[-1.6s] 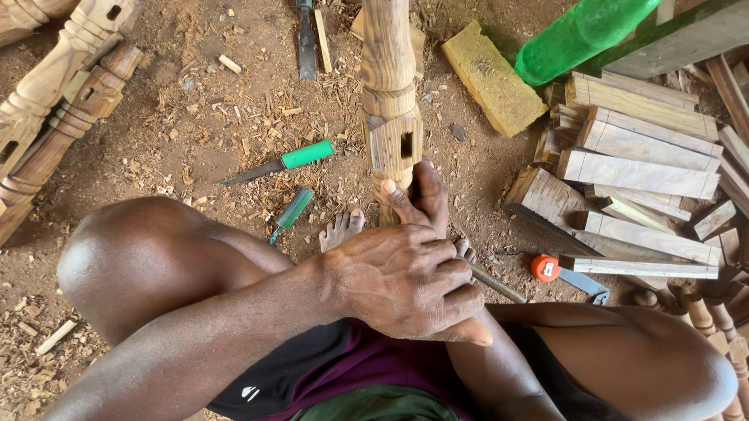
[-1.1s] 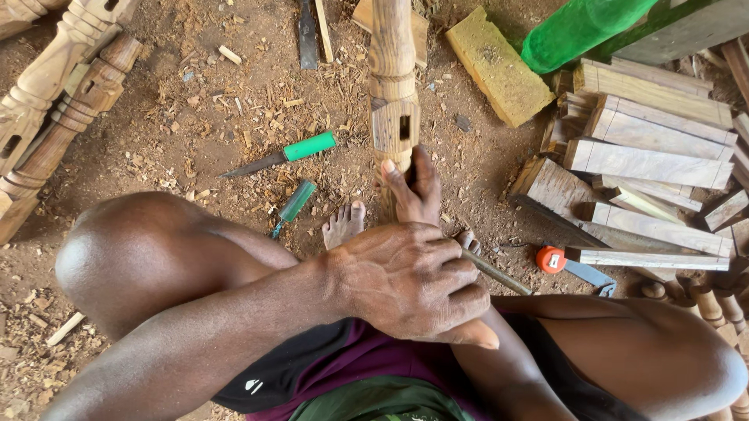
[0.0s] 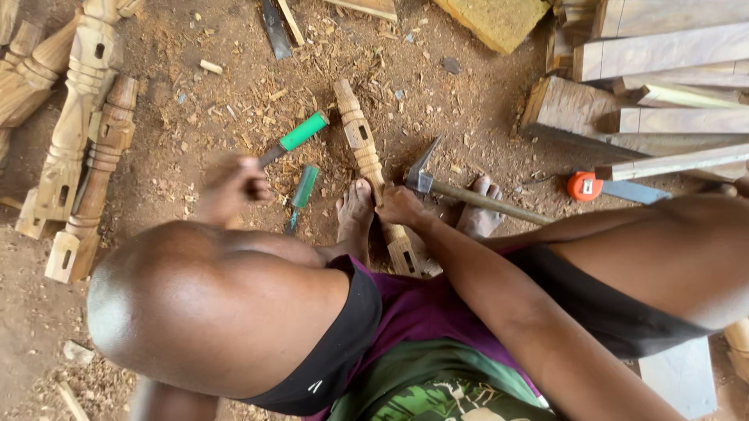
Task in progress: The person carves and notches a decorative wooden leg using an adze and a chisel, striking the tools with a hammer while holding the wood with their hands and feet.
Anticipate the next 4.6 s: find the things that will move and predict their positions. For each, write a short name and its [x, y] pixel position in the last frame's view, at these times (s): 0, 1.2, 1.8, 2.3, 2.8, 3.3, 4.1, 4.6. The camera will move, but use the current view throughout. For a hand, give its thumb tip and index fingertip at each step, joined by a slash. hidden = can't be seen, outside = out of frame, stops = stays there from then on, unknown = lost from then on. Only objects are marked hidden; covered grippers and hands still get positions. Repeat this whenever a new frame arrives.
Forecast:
carved wooden leg with mortise slots: [373, 175] [358, 123] stops
large chisel with bright green handle: [284, 144] [284, 144] [284, 144] [284, 144] [294, 147] [298, 54] [336, 83] [351, 98]
adze hammer with steel head and wooden handle: [462, 195] [462, 195] [471, 178] [476, 197] [468, 215] [467, 221] [469, 218] [444, 125]
left hand: [258, 170]/[262, 178] [276, 63]/[281, 81] [337, 179]/[337, 192] [306, 164]/[301, 167] [310, 127]/[302, 113] [327, 15]/[317, 7] [362, 58]/[343, 37] [370, 69]/[359, 71]
right hand: [378, 207]/[391, 201] [422, 189]/[440, 175] [420, 188]/[431, 169] [439, 185]/[430, 168] [432, 203]/[429, 183] [432, 204]/[428, 190] [434, 204]/[428, 195] [407, 135]/[412, 129]

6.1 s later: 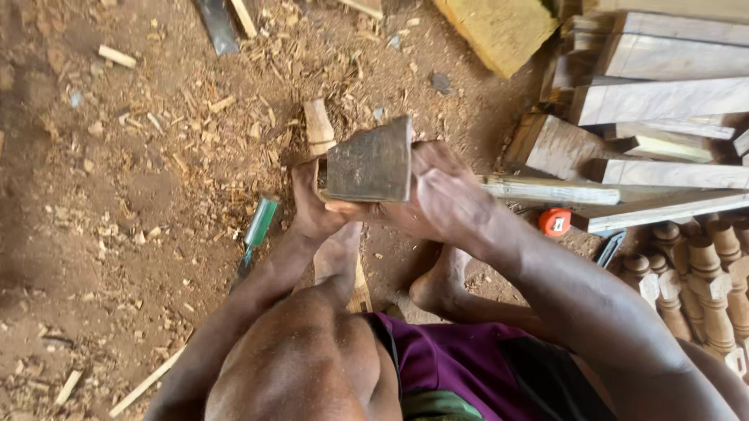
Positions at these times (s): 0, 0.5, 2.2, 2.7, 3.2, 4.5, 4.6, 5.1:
large chisel with bright green handle: [323, 178] [321, 175] [344, 145] [332, 122] [330, 136] [345, 139] stops
adze hammer with steel head and wooden handle: [392, 170] [433, 195] [476, 191] [513, 189] [523, 185] [551, 171] [494, 111] [464, 96]
left hand: [375, 195]/[344, 152] [350, 172]/[333, 154] [368, 137]/[358, 144] [369, 123]/[356, 124] [361, 80]/[342, 107] [376, 130]/[357, 108] [375, 132]/[356, 111] [352, 122]/[348, 113]
right hand: [373, 211]/[368, 166] [370, 220]/[365, 165] [447, 189]/[404, 171] [452, 202]/[461, 151] [465, 198]/[475, 156] [436, 207]/[453, 126] [398, 169]/[414, 101] [378, 158]/[388, 114]

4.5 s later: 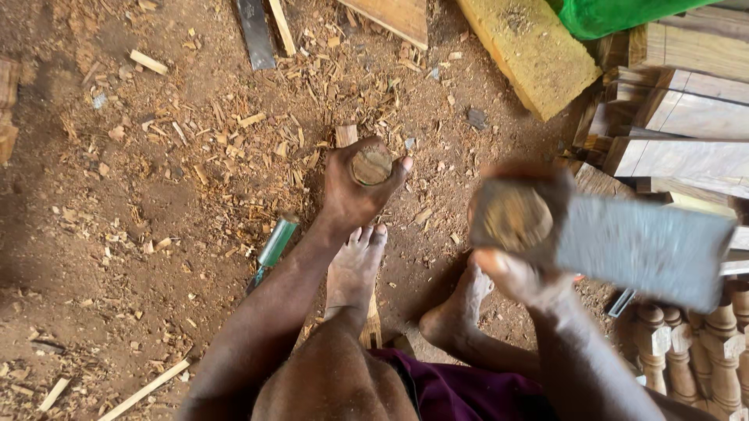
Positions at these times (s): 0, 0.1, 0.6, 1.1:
large chisel with bright green handle: [370, 166] [370, 166] [369, 167] [259, 175]
adze hammer with steel head and wooden handle: [591, 236] [538, 170] [506, 149] [510, 220]
left hand: [403, 163]/[386, 139] [401, 164]/[385, 141] [385, 154]/[381, 144] [302, 154]/[283, 157]
right hand: [470, 253]/[494, 177] [435, 211]/[459, 148] [414, 196]/[427, 155] [442, 215]/[454, 204]

